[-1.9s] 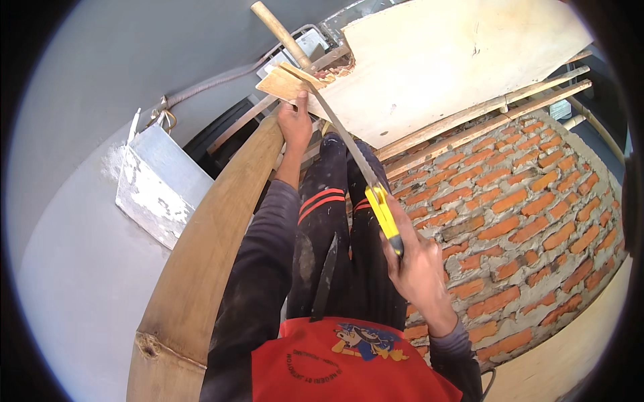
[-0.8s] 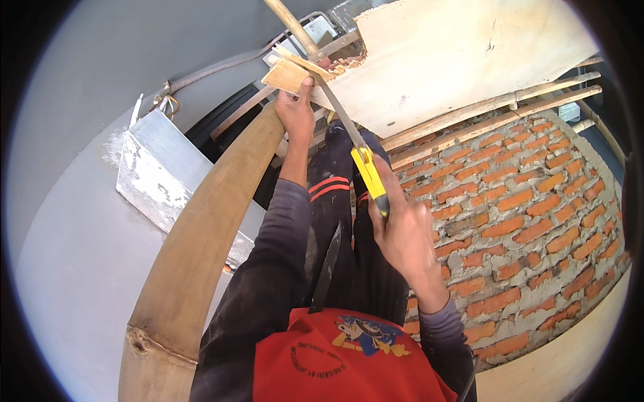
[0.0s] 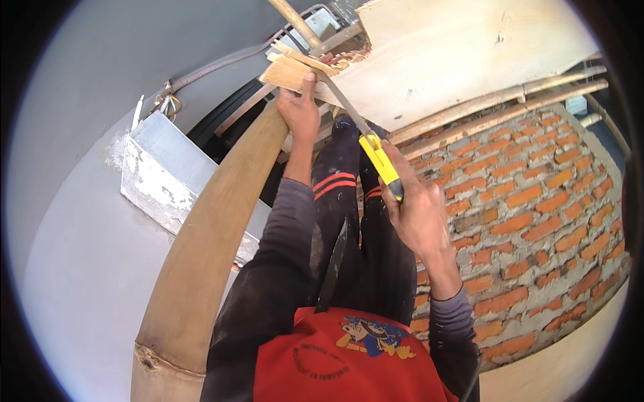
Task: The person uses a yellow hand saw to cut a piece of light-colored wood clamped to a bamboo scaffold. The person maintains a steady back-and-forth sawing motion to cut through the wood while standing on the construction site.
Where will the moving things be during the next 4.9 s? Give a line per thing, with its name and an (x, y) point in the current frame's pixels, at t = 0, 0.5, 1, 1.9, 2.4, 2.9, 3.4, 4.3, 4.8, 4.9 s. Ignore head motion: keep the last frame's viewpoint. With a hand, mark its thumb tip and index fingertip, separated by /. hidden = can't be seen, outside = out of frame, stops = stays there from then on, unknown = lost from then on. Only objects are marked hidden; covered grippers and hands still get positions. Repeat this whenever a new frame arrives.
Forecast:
yellow-handled hand saw: (368, 138) (385, 168) (407, 170) (384, 149) (404, 150) (374, 121) (417, 184) (387, 206) hidden hidden
notched light plywood sheet: (458, 54) (468, 73) (445, 77) (459, 81) (562, 129) (526, 83) (504, 76) (574, 87) hidden hidden
left hand: (312, 74)/(305, 70) (308, 76)/(299, 71) (309, 69)/(301, 66) (321, 82)/(314, 80) (320, 53)/(312, 51) (327, 68)/(321, 65) (322, 71)/(315, 66) (305, 46)/(297, 42) (546, 55)/(534, 43) (571, 86)/(561, 73)
right hand: (391, 195)/(392, 144) (407, 216)/(414, 175) (416, 216)/(422, 176) (399, 205)/(407, 156) (417, 222)/(430, 165) (390, 181)/(403, 132) (423, 238)/(437, 196) (383, 284)/(421, 229) (493, 368)/(528, 340) (498, 376)/(530, 352)

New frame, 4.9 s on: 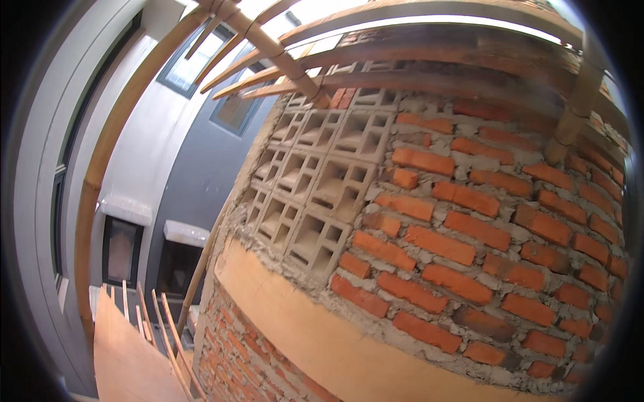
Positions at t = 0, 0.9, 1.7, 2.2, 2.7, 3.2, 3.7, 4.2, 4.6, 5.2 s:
notched light plywood sheet: (129, 362) (129, 362) (129, 362) (129, 362) (129, 362) (129, 362) outside hidden hidden outside

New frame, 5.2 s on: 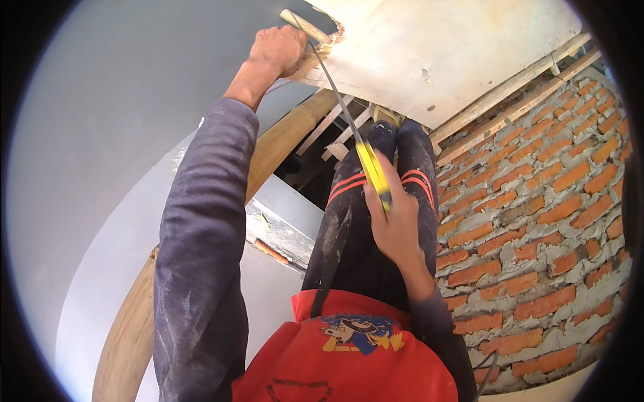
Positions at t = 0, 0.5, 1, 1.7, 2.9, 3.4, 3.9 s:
yellow-handled hand saw: (360, 144) (352, 140) (352, 145) (355, 147) (427, 179) (414, 164) (411, 163)
notched light plywood sheet: (443, 42) (437, 48) (432, 59) (437, 59) (428, 33) (428, 33) (422, 37)
left hand: (296, 51)/(294, 50) (296, 58)/(291, 55) (288, 53)/(289, 50) (296, 55)/(293, 51) (316, 67)/(305, 51) (331, 56)/(318, 49) (326, 53)/(318, 48)
right hand: (368, 188)/(381, 152) (360, 173)/(373, 139) (356, 185)/(368, 151) (359, 186)/(371, 153) (430, 221)/(443, 189) (420, 209)/(432, 178) (420, 208)/(429, 176)

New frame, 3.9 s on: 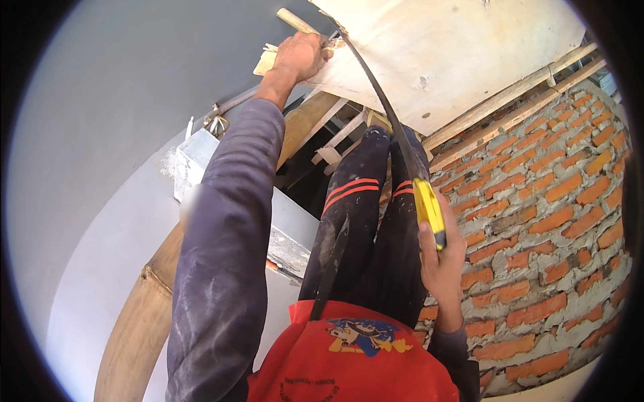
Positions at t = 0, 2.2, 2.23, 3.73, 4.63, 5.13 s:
yellow-handled hand saw: (418, 177) (430, 186) (424, 175) (382, 136) (378, 125) (382, 143)
notched light plywood sheet: (443, 48) (447, 64) (448, 65) (435, 65) (433, 72) (429, 74)
left hand: (331, 53)/(323, 47) (332, 69)/(318, 51) (330, 68)/(318, 52) (328, 70)/(317, 62) (308, 84)/(298, 57) (311, 81)/(297, 61)
right hand: (424, 223)/(435, 191) (436, 232)/(447, 198) (432, 224)/(442, 190) (394, 176)/(406, 145) (387, 170)/(394, 141) (393, 191)/(400, 163)

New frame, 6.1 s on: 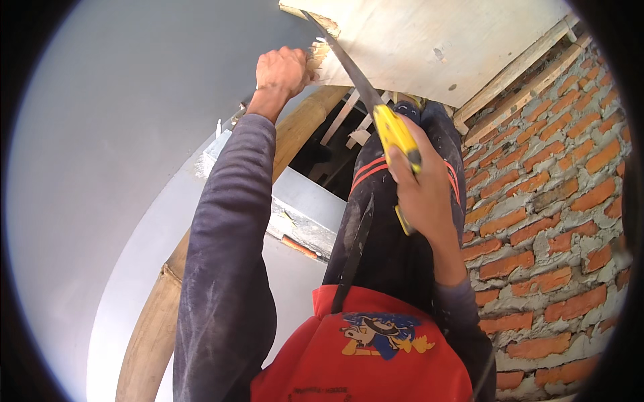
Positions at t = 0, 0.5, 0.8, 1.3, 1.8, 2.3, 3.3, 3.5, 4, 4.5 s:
yellow-handled hand saw: (378, 108) (372, 116) (391, 141) (373, 110) (395, 149) (399, 156) (383, 149) (365, 108) (368, 125) (393, 160)
right hand: (399, 157)/(402, 129) (392, 163)/(400, 130) (405, 182)/(411, 151) (390, 157)/(394, 128) (409, 191)/(415, 156) (406, 187)/(410, 160) (393, 184)/(399, 154) (380, 156)/(385, 131) (383, 167)/(386, 139) (399, 196)/(404, 166)

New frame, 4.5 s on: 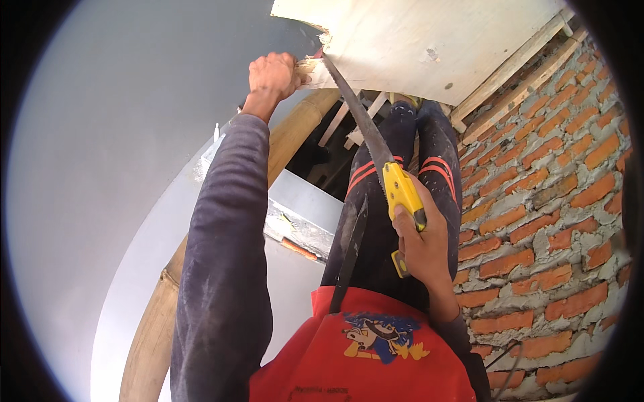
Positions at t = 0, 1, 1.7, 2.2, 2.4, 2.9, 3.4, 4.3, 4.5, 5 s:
yellow-handled hand saw: (386, 164) (365, 131) (352, 101) (387, 148) (357, 96) (382, 147) (403, 154) (465, 241) (466, 250) (430, 193)
notched light plywood sheet: (428, 38) (419, 35) (429, 34) (423, 35) (430, 33) (424, 38) (426, 33) (434, 18) (434, 16) outside
left hand: (307, 81)/(290, 70) (304, 81)/(288, 73) (306, 82)/(290, 71) (303, 82)/(289, 72) (306, 81)/(291, 71) (305, 84)/(291, 72) (307, 85)/(294, 69) (314, 69)/(308, 68) (314, 70)/(309, 68) (324, 105)/(298, 102)
right hand: (393, 199)/(398, 169) (381, 169)/(384, 146) (370, 151)/(374, 129) (396, 181)/(396, 155) (377, 144)/(377, 124) (399, 184)/(399, 161) (421, 197)/(418, 168) (467, 302)/(484, 257) (467, 305)/(484, 264) (439, 251)/(451, 206)

